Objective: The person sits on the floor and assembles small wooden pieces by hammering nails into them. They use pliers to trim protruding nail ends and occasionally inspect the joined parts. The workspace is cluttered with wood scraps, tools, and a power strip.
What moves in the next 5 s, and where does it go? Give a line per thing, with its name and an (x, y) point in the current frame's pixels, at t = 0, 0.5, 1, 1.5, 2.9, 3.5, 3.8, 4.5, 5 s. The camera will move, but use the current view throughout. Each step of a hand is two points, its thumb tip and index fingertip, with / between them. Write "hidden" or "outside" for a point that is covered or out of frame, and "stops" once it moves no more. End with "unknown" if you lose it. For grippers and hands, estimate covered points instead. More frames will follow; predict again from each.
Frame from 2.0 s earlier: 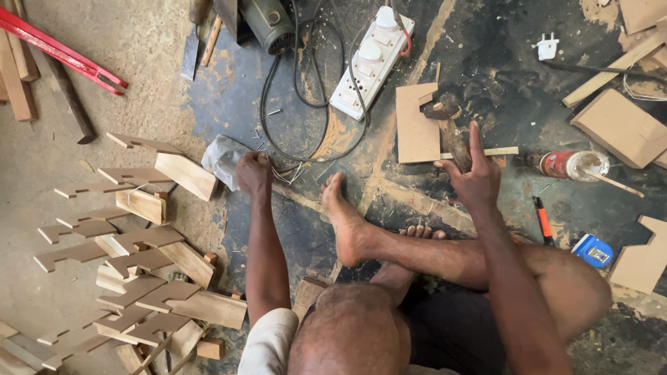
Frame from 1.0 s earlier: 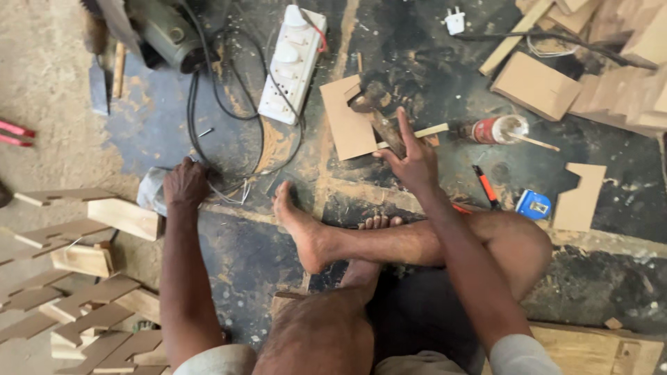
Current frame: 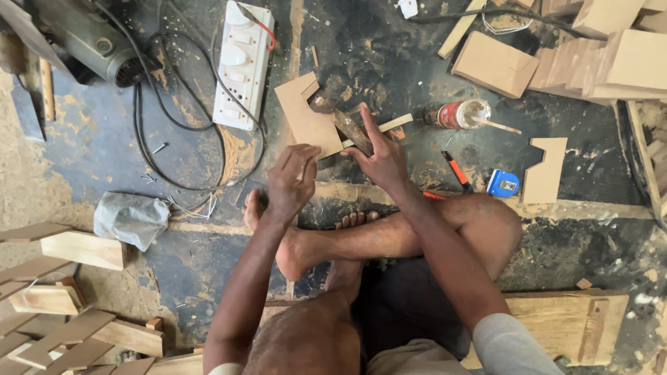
wooden-handled hammer: (344, 121) (343, 122) (343, 122) (344, 121) (369, 141) (357, 159) (357, 160) (352, 163) (367, 163)
left hand: (313, 157)/(316, 151) (323, 153)/(322, 147) (321, 152)/(320, 148) (326, 151)/(322, 146) (329, 151)/(321, 146) (327, 153)/(321, 147) stops
right hand: (344, 152)/(367, 105) (343, 152)/(365, 106) (345, 153)/(366, 106) (345, 152)/(365, 105) (379, 172)/(387, 136) (375, 189)/(373, 156) (370, 188)/(367, 158) (372, 190)/(371, 157) (374, 190)/(375, 161)

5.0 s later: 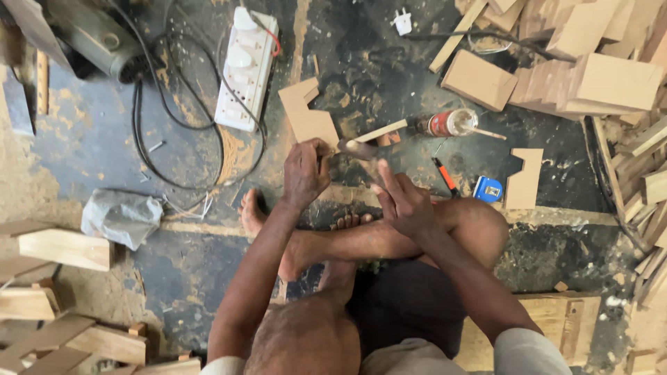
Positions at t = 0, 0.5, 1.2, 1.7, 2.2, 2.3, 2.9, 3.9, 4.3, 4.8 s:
wooden-handled hammer: (368, 162) (356, 123) (343, 119) (376, 151) (358, 162) (352, 160) (353, 163) (349, 168) (348, 161) (344, 167)
left hand: (324, 154)/(321, 148) (307, 138)/(277, 129) (327, 140)/(315, 133) (326, 139)/(315, 130) stops
right hand: (373, 189)/(376, 160) (342, 162)/(372, 117) (336, 149)/(356, 110) (379, 179)/(391, 149) (368, 187)/(377, 160) (367, 190)/(373, 160) (367, 187)/(370, 160) (365, 190)/(366, 163) (363, 189)/(363, 161) (358, 196)/(356, 166)

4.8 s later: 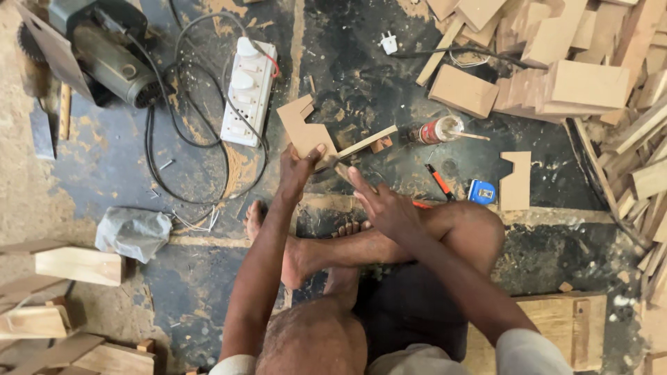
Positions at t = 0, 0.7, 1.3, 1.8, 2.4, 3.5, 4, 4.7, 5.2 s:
wooden-handled hammer: (343, 172) (396, 159) (384, 172) (389, 183) (389, 183) (389, 183) (376, 160) (374, 160) (383, 157)
assembled wooden stand with notched sides: (313, 135) (297, 151) (283, 174) (331, 181) (349, 180) (293, 179) (70, 183) (75, 165) (71, 148)
left hand: (322, 146)/(317, 142) (301, 163)/(299, 156) (286, 193)/(283, 180) (332, 202)/(331, 187) (327, 202)/(330, 193) (287, 204)/(288, 188) (71, 196)/(67, 197) (80, 198)/(63, 206) (145, 190)/(133, 192)
right hand: (358, 200)/(354, 171) (385, 185)/(390, 174) (356, 192)/(400, 149) (362, 211)/(417, 150) (362, 221)/(435, 162) (382, 189)/(371, 167) (381, 180)/(376, 165) (364, 200)/(375, 168) (398, 170)/(412, 152)

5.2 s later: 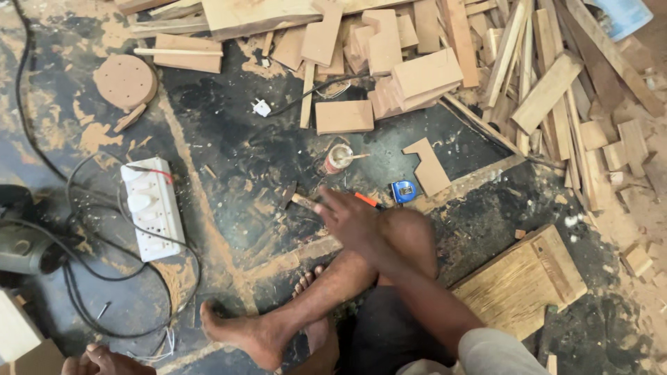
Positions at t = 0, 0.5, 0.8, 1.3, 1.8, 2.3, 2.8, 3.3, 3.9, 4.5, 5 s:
notched MDF side piece: (382, 45) (382, 45) (378, 33) (406, 89) (384, 247) (365, 309) (354, 349) (319, 357) (358, 212) (415, 171) (415, 171)
notched MDF side piece: (384, 39) (384, 39) (380, 29) (414, 88) (392, 240) (375, 299) (363, 344) (390, 322) (426, 310) (425, 305) (422, 302)
left hand: (88, 349)/(77, 355) (95, 300)/(78, 309) (98, 297)/(78, 312) (107, 293)/(81, 301) outside/(299, 316) outside/(365, 356) outside/(357, 373) outside (380, 239)/(372, 234) (425, 187)/(416, 164) (447, 327)/(437, 279)
right hand: (320, 210)/(324, 189) (367, 56)/(397, 2) (363, 57)/(395, 3) (417, 123)/(431, 70) (422, 327)/(392, 246) outside/(367, 313) outside/(363, 364) outside/(380, 348) (465, 369)/(424, 311) (461, 353)/(425, 304) (472, 351)/(417, 303)

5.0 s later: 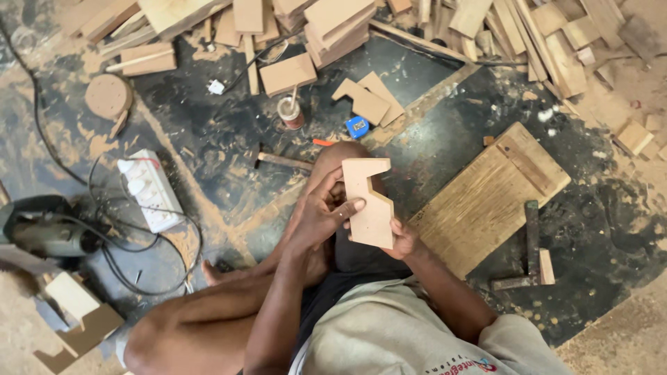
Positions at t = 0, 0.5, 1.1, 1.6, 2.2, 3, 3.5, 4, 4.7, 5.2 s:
wooden-handled hammer: (279, 160) (279, 160) (272, 158) (270, 157) (274, 157) (274, 157) (259, 150) (244, 168) (242, 176) (238, 169)
notched MDF side piece: (364, 101) (364, 101) (364, 101) (364, 101) (353, 94) (234, 188) stops
notched MDF side piece: (368, 202) (322, 209) (235, 224) (224, 222) (222, 221) (210, 210) (237, 183) stops
left hand: (360, 201)/(354, 168) (326, 222)/(300, 188) (254, 231)/(236, 223) (242, 227)/(227, 224) (240, 224)/(226, 222) (234, 218)/(196, 216) (255, 193)/(216, 179) stops
right hand: (396, 221)/(356, 200) (350, 219)/(331, 211) (282, 178)/(275, 156) (272, 165)/(268, 142) (347, 115)/(365, 81) (244, 206)/(241, 177) (268, 159)/(269, 143) (261, 175)/(238, 155) (259, 179)/(234, 164) (257, 175)/(230, 159)

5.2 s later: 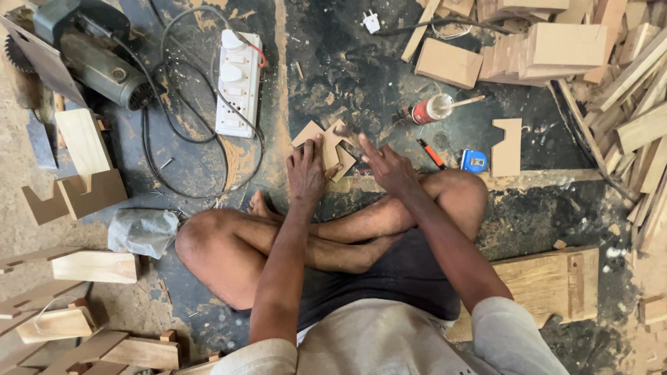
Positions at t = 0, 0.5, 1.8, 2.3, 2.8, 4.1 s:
wooden-handled hammer: (352, 140) (352, 139) (370, 134) (365, 134) (365, 133) (352, 138)
notched MDF side piece: (330, 146) (330, 146) (329, 144) (307, 144) (324, 146) (326, 135)
left hand: (344, 165)/(318, 129) (342, 167)/(318, 130) (336, 166)/(310, 134) (313, 149)/(312, 145) (312, 171)/(312, 136) (318, 168)/(330, 141)
right hand: (362, 156)/(354, 127) (361, 155)/(354, 129) (369, 151)/(379, 120) (363, 151)/(371, 118) (363, 149)/(372, 117) (358, 153)/(357, 123)

